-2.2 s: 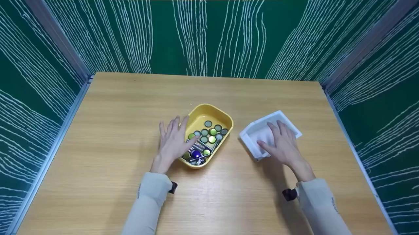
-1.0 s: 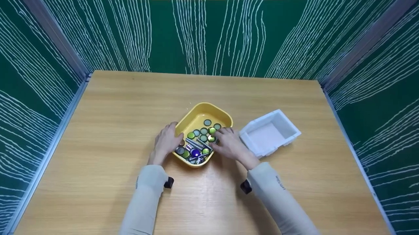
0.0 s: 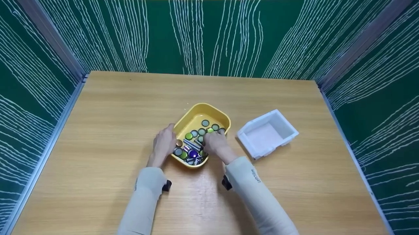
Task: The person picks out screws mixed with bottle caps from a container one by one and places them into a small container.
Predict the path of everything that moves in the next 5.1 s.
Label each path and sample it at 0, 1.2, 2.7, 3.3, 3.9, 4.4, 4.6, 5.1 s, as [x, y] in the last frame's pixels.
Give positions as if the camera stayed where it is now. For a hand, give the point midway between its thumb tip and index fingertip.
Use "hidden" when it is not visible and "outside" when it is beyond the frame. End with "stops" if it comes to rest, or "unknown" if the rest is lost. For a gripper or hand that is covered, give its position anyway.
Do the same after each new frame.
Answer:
silver metal screw: hidden [205, 124] [259, 131] [251, 137] hidden hidden hidden hidden
right hand: [216, 148] [220, 129] [270, 140] [266, 141] [263, 131] [243, 127] [234, 129] [215, 139]

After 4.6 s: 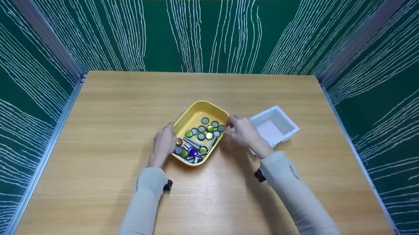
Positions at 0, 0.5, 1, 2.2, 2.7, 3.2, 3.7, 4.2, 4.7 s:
silver metal screw: hidden hidden hidden hidden [196, 144] [204, 127] [225, 114] [248, 113] [261, 119]
right hand: [234, 126] [215, 137] [207, 153] [211, 148] [210, 141] [216, 130] [235, 120] [258, 119] [271, 124]

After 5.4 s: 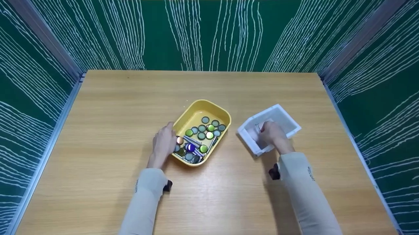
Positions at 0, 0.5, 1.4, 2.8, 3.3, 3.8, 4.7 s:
right hand: [270, 134] [269, 136] [254, 115] [208, 148] [210, 153] [211, 153] [210, 143]

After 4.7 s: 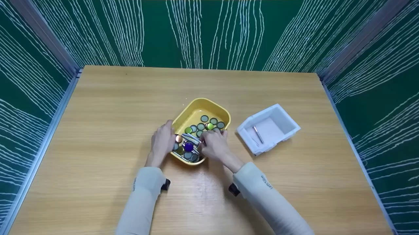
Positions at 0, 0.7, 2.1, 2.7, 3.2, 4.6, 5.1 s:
silver metal screw: [194, 139] [207, 127] [258, 119] [261, 122] [254, 135] stops
right hand: [209, 142] [219, 129] [269, 123] [272, 130] [272, 135] [216, 132] [208, 146]

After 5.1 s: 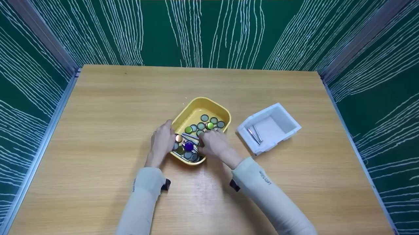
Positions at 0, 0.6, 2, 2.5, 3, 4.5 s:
silver metal screw: hidden hidden hidden hidden [191, 148] [247, 109]
right hand: [209, 146] [209, 146] [209, 144] [209, 146] [208, 145] [255, 114]

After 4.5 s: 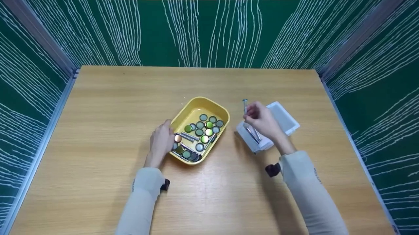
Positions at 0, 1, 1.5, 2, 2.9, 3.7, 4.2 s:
silver metal screw: [245, 108] [265, 118] [264, 127] [261, 131] hidden [275, 127] [275, 127]
right hand: [253, 113] [274, 123] [274, 130] [273, 129] [266, 113] [218, 131] [205, 145]

